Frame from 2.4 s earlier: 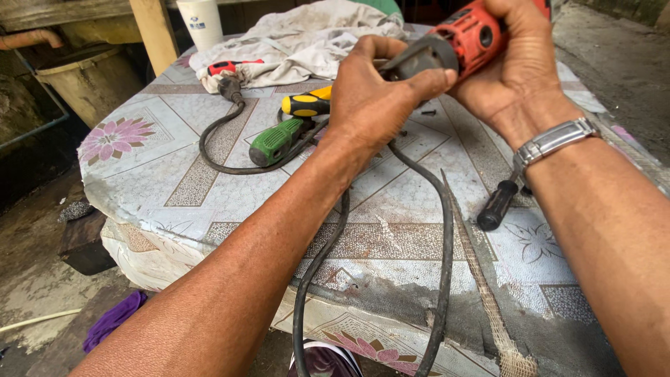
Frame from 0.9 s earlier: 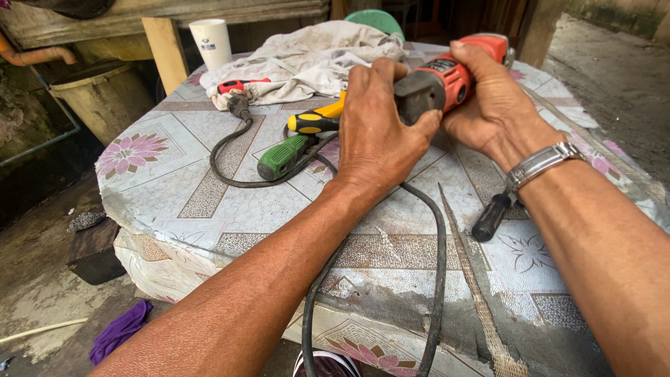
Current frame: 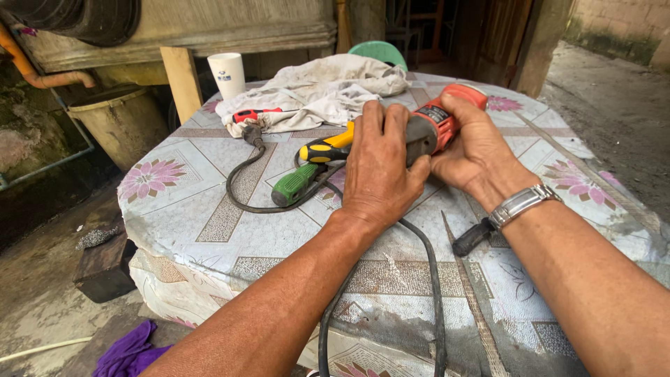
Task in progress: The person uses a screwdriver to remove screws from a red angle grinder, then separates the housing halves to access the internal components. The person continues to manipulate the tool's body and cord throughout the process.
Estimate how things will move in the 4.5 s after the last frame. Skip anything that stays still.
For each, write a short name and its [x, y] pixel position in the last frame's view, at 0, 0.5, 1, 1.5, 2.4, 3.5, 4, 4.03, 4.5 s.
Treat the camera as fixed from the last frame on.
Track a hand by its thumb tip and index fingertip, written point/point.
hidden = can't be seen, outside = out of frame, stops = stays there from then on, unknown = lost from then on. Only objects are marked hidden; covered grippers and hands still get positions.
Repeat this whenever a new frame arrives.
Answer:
red angle grinder body: [448, 113] [445, 111] [455, 107] [456, 108] [459, 149] [458, 140] [459, 146] [459, 146] [470, 130]
dark grey grinder rear cover: [416, 137] [412, 135] [410, 137] [417, 132] [412, 181] [405, 180] [409, 176] [410, 177] [448, 186]
left hand: [426, 161]/[406, 116] [422, 158]/[402, 113] [423, 157]/[392, 120] [420, 158]/[390, 118] [430, 206]/[391, 156] [431, 201]/[385, 164] [436, 201]/[384, 155] [438, 201]/[388, 152] [439, 221]/[423, 159]
right hand: [444, 94]/[435, 103] [440, 95]/[426, 102] [445, 95]/[432, 100] [437, 94]/[434, 96] [442, 133]/[434, 136] [438, 132]/[430, 132] [444, 130]/[437, 132] [445, 130]/[439, 132] [481, 120]/[448, 118]

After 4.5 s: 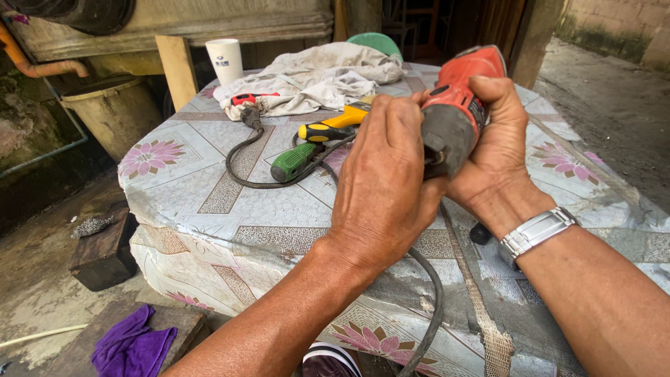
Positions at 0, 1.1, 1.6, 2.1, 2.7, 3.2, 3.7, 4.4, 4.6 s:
red angle grinder body: [464, 89] [445, 108] [443, 111] [452, 103] [505, 98] [492, 99] [487, 99] [478, 108] [478, 105]
dark grey grinder rear cover: [442, 138] [413, 114] [404, 123] [413, 122] [476, 97] [454, 100] [461, 103] [452, 95] [453, 102]
left hand: [433, 176]/[418, 110] [424, 133]/[389, 72] [405, 138]/[380, 105] [416, 142]/[388, 97] [476, 114]/[437, 71] [464, 126]/[439, 69] [456, 126]/[443, 67] [440, 118]/[437, 52] [439, 123]/[437, 58]
right hand: [474, 78]/[443, 79] [459, 71]/[429, 84] [447, 76]/[417, 91] [449, 73]/[431, 85] [508, 64]/[468, 77] [516, 65]/[471, 72] [505, 67]/[470, 74] [487, 70]/[454, 79] [488, 65]/[456, 76]

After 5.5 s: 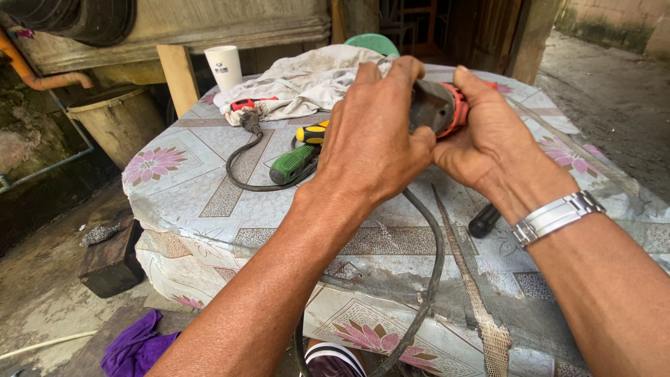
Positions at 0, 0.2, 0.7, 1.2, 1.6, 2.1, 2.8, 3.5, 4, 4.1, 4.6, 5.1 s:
red angle grinder body: [457, 106] [459, 106] [457, 104] [456, 107] [456, 106] [453, 106] [459, 88] [463, 86] [463, 78] stops
dark grey grinder rear cover: [429, 108] [430, 110] [432, 107] [430, 112] [429, 111] [421, 113] [377, 122] [389, 116] [387, 113] [386, 110] [388, 109] [377, 119]
left hand: [417, 133]/[412, 67] [420, 135]/[407, 73] [432, 136]/[410, 74] [422, 140]/[409, 77] [426, 138]/[412, 73] [415, 140]/[407, 79] [396, 150]/[374, 111] [404, 151]/[383, 103] [402, 146]/[381, 99] [401, 144]/[379, 101] [402, 143]/[379, 99] [397, 153]/[376, 105]
right hand: [464, 69]/[435, 80] [463, 67]/[434, 78] [465, 65]/[431, 79] [464, 70]/[433, 84] [463, 68]/[431, 81] [459, 71]/[432, 83] [455, 57]/[433, 68] [471, 51]/[441, 60] [471, 46]/[445, 49] [471, 47]/[446, 50] [465, 51]/[445, 57] [466, 51]/[450, 55]

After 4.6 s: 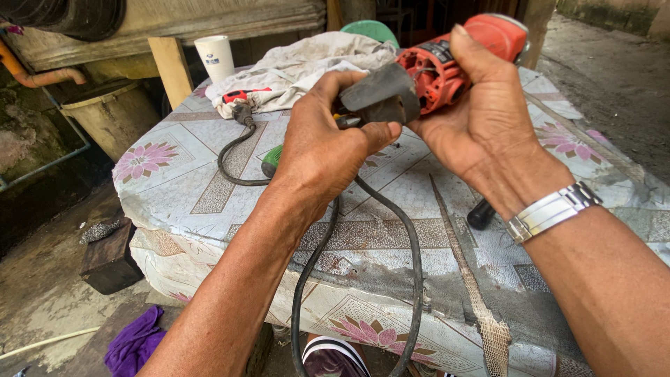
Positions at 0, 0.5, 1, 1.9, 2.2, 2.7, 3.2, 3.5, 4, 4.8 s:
red angle grinder body: [461, 60] [462, 58] [463, 61] [462, 61] [462, 61] [458, 68] [455, 72] [455, 72] [455, 80] [461, 85]
dark grey grinder rear cover: [380, 95] [370, 106] [376, 100] [372, 110] [380, 108] [390, 113] [389, 119] [392, 115] [395, 115] [403, 114]
left hand: [396, 131]/[371, 85] [391, 142]/[368, 92] [389, 136]/[370, 85] [390, 138]/[367, 98] [391, 142]/[367, 100] [404, 143]/[402, 60] [394, 151]/[395, 88] [396, 145]/[398, 75] [405, 136]/[385, 94] [413, 133]/[389, 88]
right hand: [461, 28]/[440, 37] [462, 29]/[445, 35] [451, 36]/[438, 47] [445, 40]/[434, 52] [441, 44]/[430, 57] [435, 52]/[424, 62] [429, 56]/[419, 65] [429, 55]/[418, 66] [431, 61]/[420, 78] [438, 63]/[428, 79]

